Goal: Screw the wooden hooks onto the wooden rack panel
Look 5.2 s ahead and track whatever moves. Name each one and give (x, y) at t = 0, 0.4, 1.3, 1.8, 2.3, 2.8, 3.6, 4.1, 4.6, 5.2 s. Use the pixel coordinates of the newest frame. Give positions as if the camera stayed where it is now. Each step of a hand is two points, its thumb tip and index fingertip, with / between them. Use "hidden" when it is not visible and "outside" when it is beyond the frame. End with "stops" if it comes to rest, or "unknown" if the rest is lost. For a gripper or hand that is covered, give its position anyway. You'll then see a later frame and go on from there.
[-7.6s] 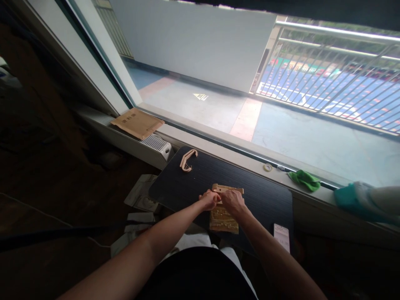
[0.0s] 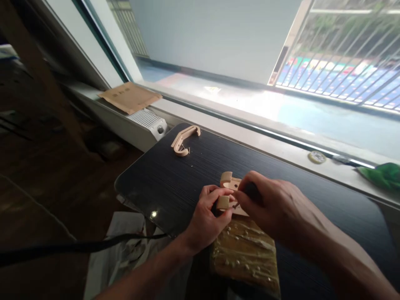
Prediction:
black-handled screwdriver: (250, 192) (246, 193) (255, 277) (249, 263) (247, 264) (242, 262) (241, 268) (245, 269) (244, 277) (242, 275)
wooden rack piece with hooks: (234, 198) (239, 210) (245, 251) (242, 247) (242, 247) (243, 252) (242, 249) (244, 253) (241, 256) (241, 252)
left hand: (228, 209)/(233, 193) (233, 213)/(236, 206) (230, 254)/(235, 234) (228, 248)/(233, 236) (229, 247)/(233, 238) (229, 251)/(234, 242) (228, 249)/(233, 241) (229, 252)/(234, 246) (219, 259)/(221, 243) (218, 256)/(221, 245)
right hand: (240, 192)/(246, 197) (241, 193)/(246, 192) (254, 294)/(248, 271) (245, 272)/(248, 255) (244, 263)/(247, 246) (242, 263)/(247, 247) (242, 266)/(245, 251) (247, 268)/(249, 251) (249, 276)/(251, 263) (244, 271)/(245, 253)

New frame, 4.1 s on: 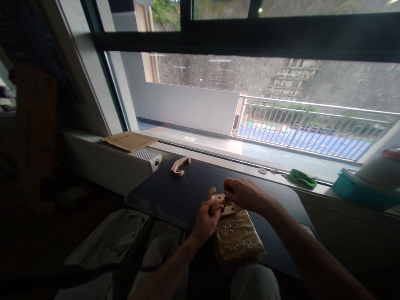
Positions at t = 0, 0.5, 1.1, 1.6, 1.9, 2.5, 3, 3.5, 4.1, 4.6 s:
left hand: (220, 210)/(222, 206) (215, 215)/(215, 204) (214, 215)/(215, 208) (215, 216)/(215, 209) (215, 216)/(215, 211) (215, 216)/(215, 211) (216, 216)/(214, 211) (218, 215)/(215, 210) (220, 218)/(218, 212) (208, 219)/(211, 211)

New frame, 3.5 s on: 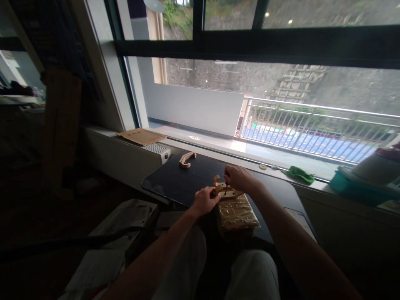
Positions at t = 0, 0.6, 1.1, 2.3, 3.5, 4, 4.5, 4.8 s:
black-handled screwdriver: (227, 183) (228, 184) (229, 183) (222, 180) (222, 179) (224, 180) (228, 173) (228, 173)
wooden rack piece with hooks: (228, 193) (229, 192) (227, 193) (226, 191) (227, 190) (227, 191) (232, 184) (232, 184)
left hand: (221, 196)/(217, 193) (222, 198)/(220, 195) (212, 197)/(214, 193) (220, 194)/(218, 191) (220, 193)/(219, 189) (221, 192)/(221, 189) (225, 186)/(224, 183) (224, 185)/(224, 184)
right hand: (225, 176)/(226, 176) (228, 176)/(228, 176) (228, 176)/(229, 176) (222, 175)/(224, 176) (221, 174)/(224, 176) (225, 173)/(226, 177) (226, 167)/(229, 169) (228, 167)/(229, 171)

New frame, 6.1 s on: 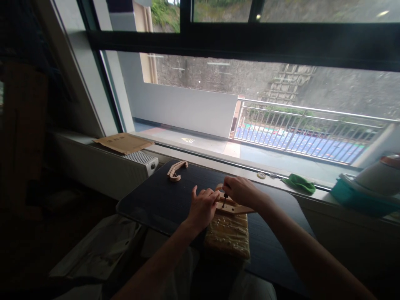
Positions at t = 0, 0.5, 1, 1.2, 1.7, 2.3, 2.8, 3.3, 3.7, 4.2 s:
wooden rack piece with hooks: (231, 207) (231, 208) (231, 207) (231, 207) (231, 207) (231, 206) (231, 207) (231, 206) (227, 192) (225, 188)
right hand: (224, 187)/(227, 190) (225, 187)/(228, 189) (222, 187)/(225, 189) (224, 190)/(225, 190) (224, 190)/(225, 191) (226, 190)/(225, 190) (228, 192)/(227, 191) (227, 191)/(229, 194) (225, 192)/(223, 197) (225, 189)/(220, 194)

